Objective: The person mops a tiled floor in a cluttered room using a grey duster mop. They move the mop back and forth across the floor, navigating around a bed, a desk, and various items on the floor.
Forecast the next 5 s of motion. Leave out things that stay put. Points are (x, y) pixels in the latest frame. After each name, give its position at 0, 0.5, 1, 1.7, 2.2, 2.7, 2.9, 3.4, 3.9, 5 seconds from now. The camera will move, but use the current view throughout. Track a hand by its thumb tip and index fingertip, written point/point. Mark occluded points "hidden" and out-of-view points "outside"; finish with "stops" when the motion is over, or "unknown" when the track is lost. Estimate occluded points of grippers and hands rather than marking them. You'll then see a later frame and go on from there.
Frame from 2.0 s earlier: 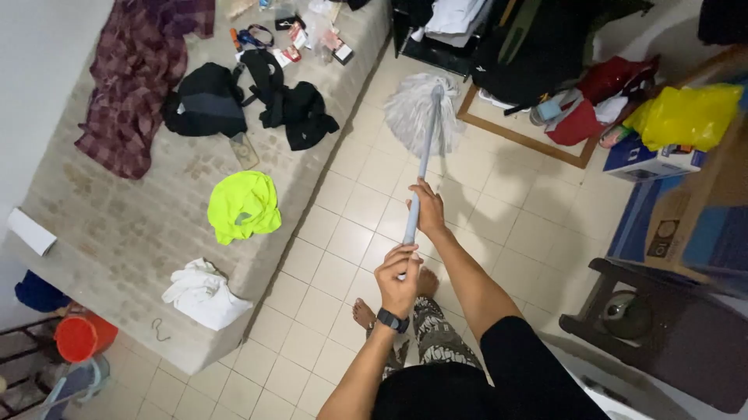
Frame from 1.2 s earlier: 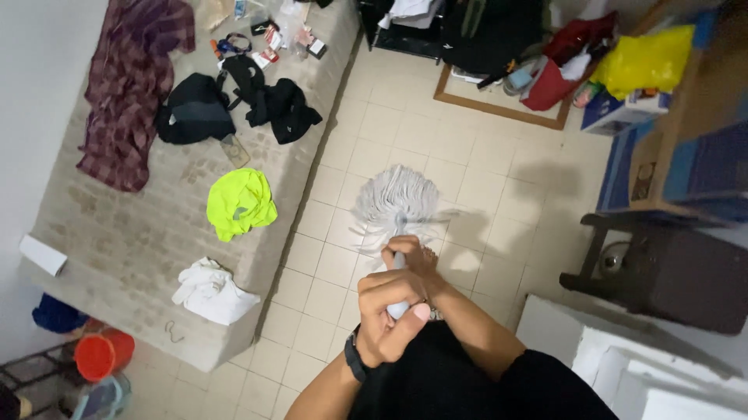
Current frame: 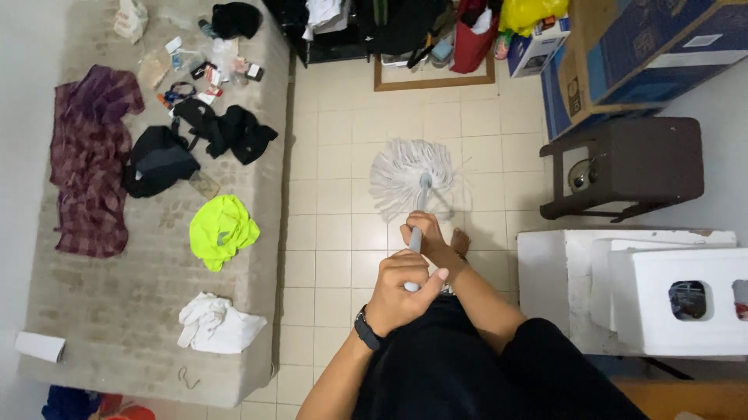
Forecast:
grey string mop: (423, 190) (547, 85) (584, 65) (548, 200) (479, 243) (439, 258) (481, 242) (408, 252) (380, 250) (370, 208)
left hand: (444, 266)/(415, 297) (537, 165)/(519, 187) (576, 131)/(564, 156) (526, 274)/(489, 293) (459, 357)/(430, 388) (503, 404)/(465, 419) (498, 376)/(465, 389) (422, 375)/(401, 408) (464, 403)/(429, 411) (430, 310)/(407, 335)
right hand: (408, 224)/(419, 234) (486, 154)/(495, 165) (520, 129)/(526, 143) (484, 221)/(485, 243) (426, 271)/(433, 286) (417, 285)/(431, 297) (449, 269)/(457, 281) (381, 286)/(391, 299) (388, 291)/(397, 301) (377, 256)/(389, 259)

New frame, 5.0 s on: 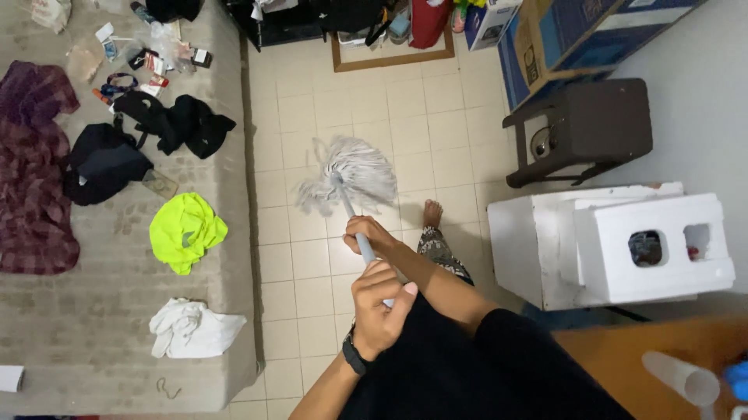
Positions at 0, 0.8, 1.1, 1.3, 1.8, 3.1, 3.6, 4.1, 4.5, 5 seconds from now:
grey string mop: (340, 187) outside (419, 8) (362, 25) (352, 38) outside outside outside (133, 110) (152, 146)
left hand: (412, 280)/(391, 308) (488, 71)/(473, 100) (438, 52)/(438, 91) (435, 59)/(437, 91) (334, 66)/(315, 107) outside outside outside/(181, 26) (117, 119)/(131, 165) (149, 124)/(159, 169)
right hand: (353, 237)/(366, 239) (448, 90)/(463, 101) (392, 100)/(405, 107) (367, 111)/(379, 115) (344, 109)/(354, 119) (222, 25)/(235, 31) (211, 26)/(221, 13) (212, 62)/(221, 54) (206, 177)/(220, 175) (226, 196)/(239, 187)

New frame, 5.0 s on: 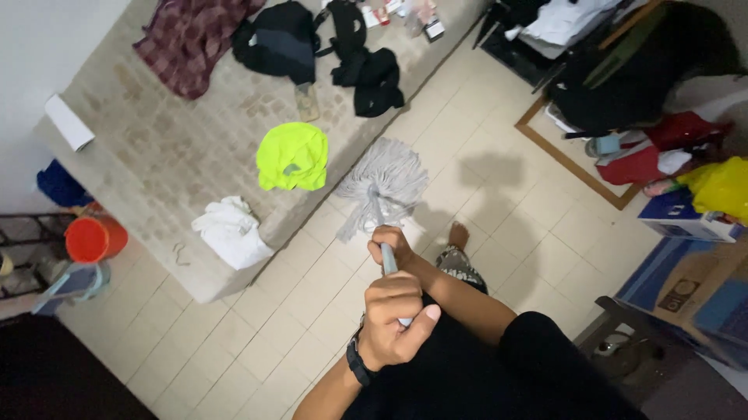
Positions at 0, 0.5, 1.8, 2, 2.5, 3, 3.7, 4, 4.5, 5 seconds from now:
grey string mop: (374, 196) (534, 76) (459, 316) (486, 325) (695, 305) outside (619, 397) (500, 403) outside outside
left hand: (435, 302)/(401, 325) (560, 178)/(527, 209) outside outside outside (743, 415)/outside outside outside outside outside
right hand: (372, 238)/(390, 246) (477, 151)/(487, 163) (414, 321)/(435, 330) (431, 322)/(448, 334) (572, 307)/(576, 325) (655, 312)/(653, 328) (509, 347)/(512, 372) (427, 373)/(439, 389) (497, 390)/(504, 411) (572, 390)/(568, 410)

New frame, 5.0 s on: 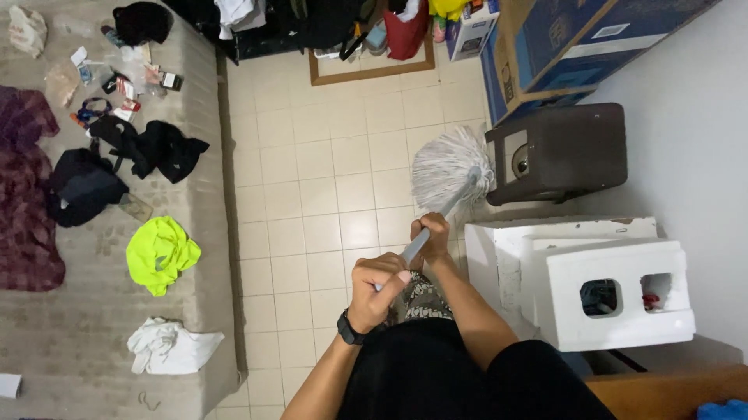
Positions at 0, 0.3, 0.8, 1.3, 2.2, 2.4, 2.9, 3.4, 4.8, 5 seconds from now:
grey string mop: (465, 187) (442, 202) (269, 306) (297, 315) (197, 283) (233, 265) (358, 217) (201, 201) (395, 66) (386, 55)
left hand: (413, 267)/(386, 303) (368, 297)/(352, 337) outside outside (307, 368)/(298, 392) (319, 390)/(301, 406) (324, 336)/(305, 359) (190, 316)/(175, 350) (351, 146)/(334, 168) (340, 141)/(315, 158)
right hand: (415, 218)/(425, 235) (390, 241)/(401, 259) (287, 331)/(296, 342) (318, 341)/(326, 352) (262, 312)/(272, 316) (289, 291)/(296, 296) (359, 244)/(364, 245) (242, 241)/(243, 243) (390, 142)/(391, 137) (372, 123)/(379, 131)

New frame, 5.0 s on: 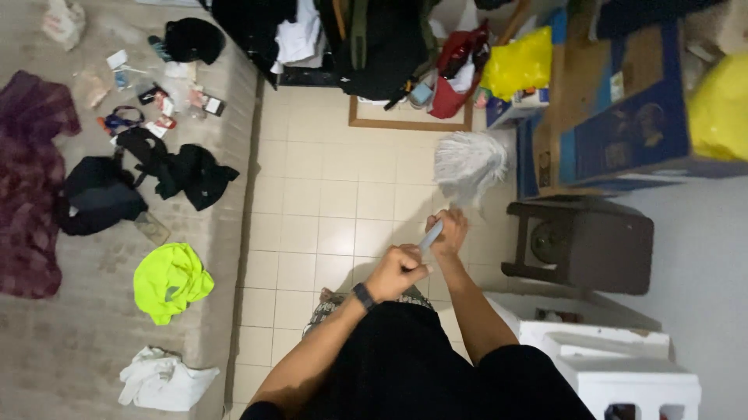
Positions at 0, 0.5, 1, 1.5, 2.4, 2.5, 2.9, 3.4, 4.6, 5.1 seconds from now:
grey string mop: (473, 173) (318, 170) (197, 126) (168, 119) (374, 205) (400, 212) (349, 240) (389, 245) (541, 211) (484, 360)
left hand: (429, 266)/(404, 281) (291, 257)/(274, 294) (204, 207)/(192, 238) (165, 204)/(155, 244) (370, 330)/(340, 356) (389, 334)/(361, 357) (366, 357)/(341, 393) (394, 381)/(364, 388) (535, 340)/(511, 360) outside
right hand: (433, 214)/(439, 223) (304, 220)/(322, 226) (228, 186)/(241, 195) (208, 193)/(216, 193) (364, 254)/(370, 261) (383, 254)/(388, 260) (330, 276)/(335, 274) (361, 275)/(374, 288) (481, 246)/(485, 251) (421, 341)/(426, 358)

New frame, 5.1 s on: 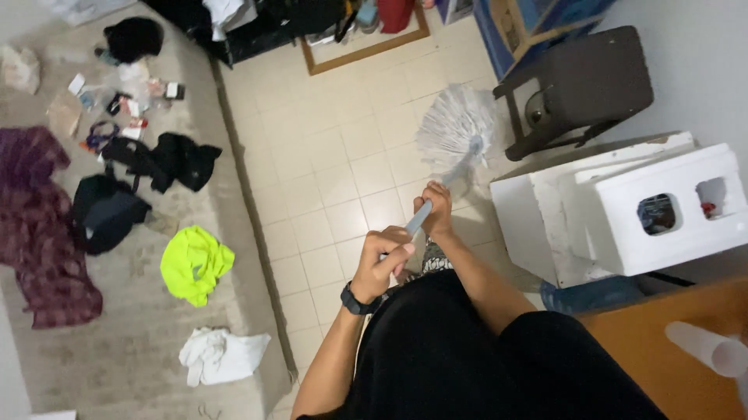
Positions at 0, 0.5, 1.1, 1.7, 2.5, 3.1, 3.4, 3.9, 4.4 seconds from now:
grey string mop: (467, 154) (312, 245) (371, 219) (253, 261) (207, 191) (153, 37) (120, 71) (176, 14) (175, 112)
left hand: (418, 242)/(396, 278) (354, 352)/(350, 389) (407, 357)/(382, 382) (332, 353)/(338, 381) (281, 237)/(286, 264) (202, 103)/(221, 128) (105, 17)/(115, 64) (203, 70)/(218, 95) (201, 151)/(216, 190)
right hand: (417, 193)/(428, 206) (329, 279)/(341, 284) (383, 254)/(394, 260) (309, 291)/(317, 293) (279, 227)/(285, 222) (224, 118)/(231, 119) (208, 135)/(220, 124) (226, 86)/(242, 87) (248, 172)/(255, 177)

